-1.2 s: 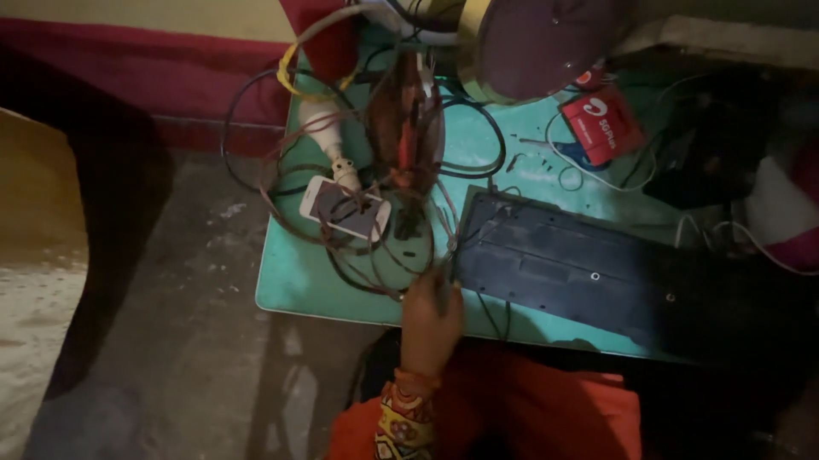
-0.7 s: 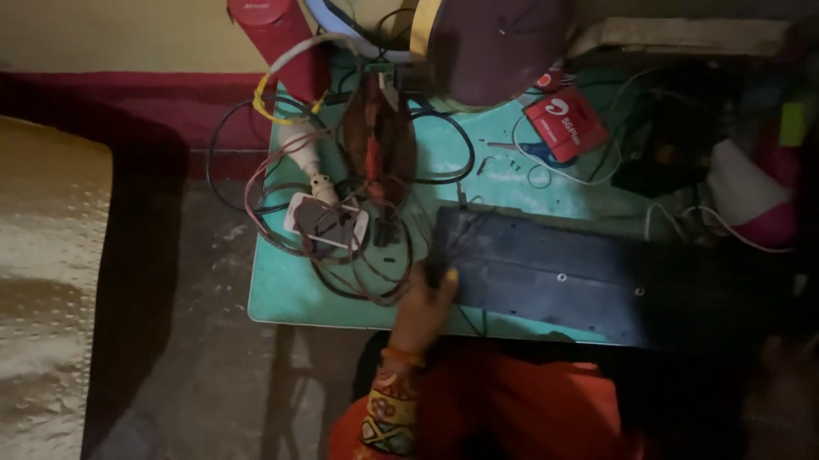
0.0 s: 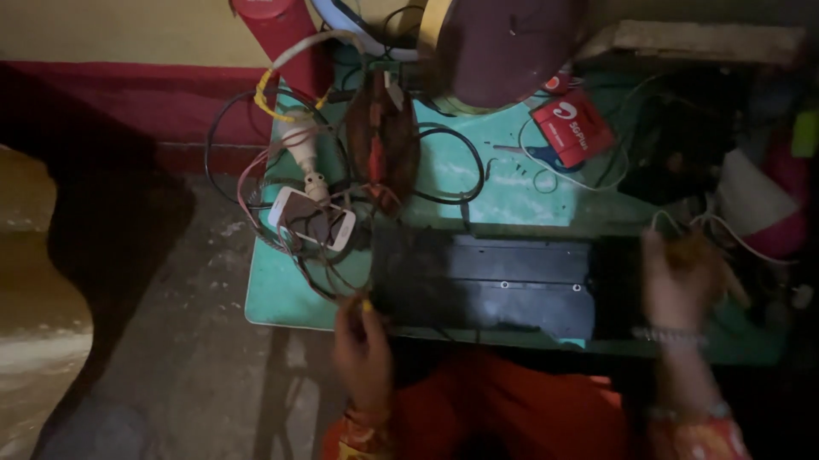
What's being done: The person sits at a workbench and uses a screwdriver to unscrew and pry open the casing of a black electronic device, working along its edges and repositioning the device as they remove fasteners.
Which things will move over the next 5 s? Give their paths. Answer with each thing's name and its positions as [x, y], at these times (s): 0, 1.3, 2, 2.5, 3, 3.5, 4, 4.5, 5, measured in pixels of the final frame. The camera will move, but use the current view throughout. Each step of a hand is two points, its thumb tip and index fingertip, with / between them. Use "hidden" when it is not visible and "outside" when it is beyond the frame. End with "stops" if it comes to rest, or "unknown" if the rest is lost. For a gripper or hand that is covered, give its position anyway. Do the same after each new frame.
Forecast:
black keyboard: [537, 285] [601, 268] [568, 275] [607, 266] [573, 268] [526, 276] [536, 266] [532, 265] [501, 275]
thin yellow-handled screwdriver: [686, 252] [806, 269] outside [800, 279] [773, 280] [720, 286] [730, 276] [743, 298] [724, 296]
left hand: [371, 310]/[360, 293] [540, 270]/[532, 244] [734, 253]/[720, 228] [768, 222]/[761, 188] [742, 232]/[738, 200] [695, 243]/[688, 223] [637, 235]/[642, 207] [619, 248]/[611, 201] [592, 259]/[554, 228]
right hand: [643, 240]/[659, 252] [766, 260]/[770, 261] outside [787, 287]/[792, 283] [749, 277]/[757, 271] [688, 282]/[695, 286] [743, 273]/[732, 250] [736, 311]/[741, 295] [723, 309]/[729, 291]

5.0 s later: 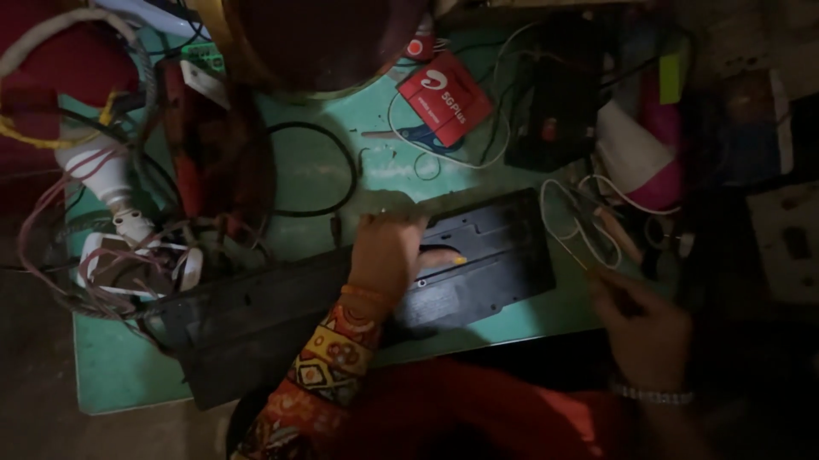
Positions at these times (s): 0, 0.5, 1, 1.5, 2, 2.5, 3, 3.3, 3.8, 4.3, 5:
black keyboard: [366, 295] [326, 310] [321, 313] [322, 312] [323, 312] [320, 313] [323, 314] [324, 316] [327, 312] stops
thin yellow-handled screwdriver: [595, 276] [556, 287] [543, 285] [542, 283] [540, 261] [529, 252] [524, 248] [527, 247] [534, 247] [536, 243] [560, 278]
left hand: [457, 260]/[417, 229] [415, 271]/[378, 241] [413, 271]/[372, 250] [414, 271]/[376, 240] [414, 271]/[373, 242] [412, 269]/[370, 246] [413, 267]/[373, 249] [414, 267]/[377, 250] stops
right hand: [595, 291]/[600, 269] [557, 303]/[561, 282] [544, 304]/[550, 282] [546, 306]/[545, 279] [553, 276]/[527, 257] [546, 269]/[519, 247] [510, 245]/[525, 257] [513, 246]/[525, 257] [546, 264]/[549, 258] [530, 239]/[529, 255] [549, 282]/[549, 265]

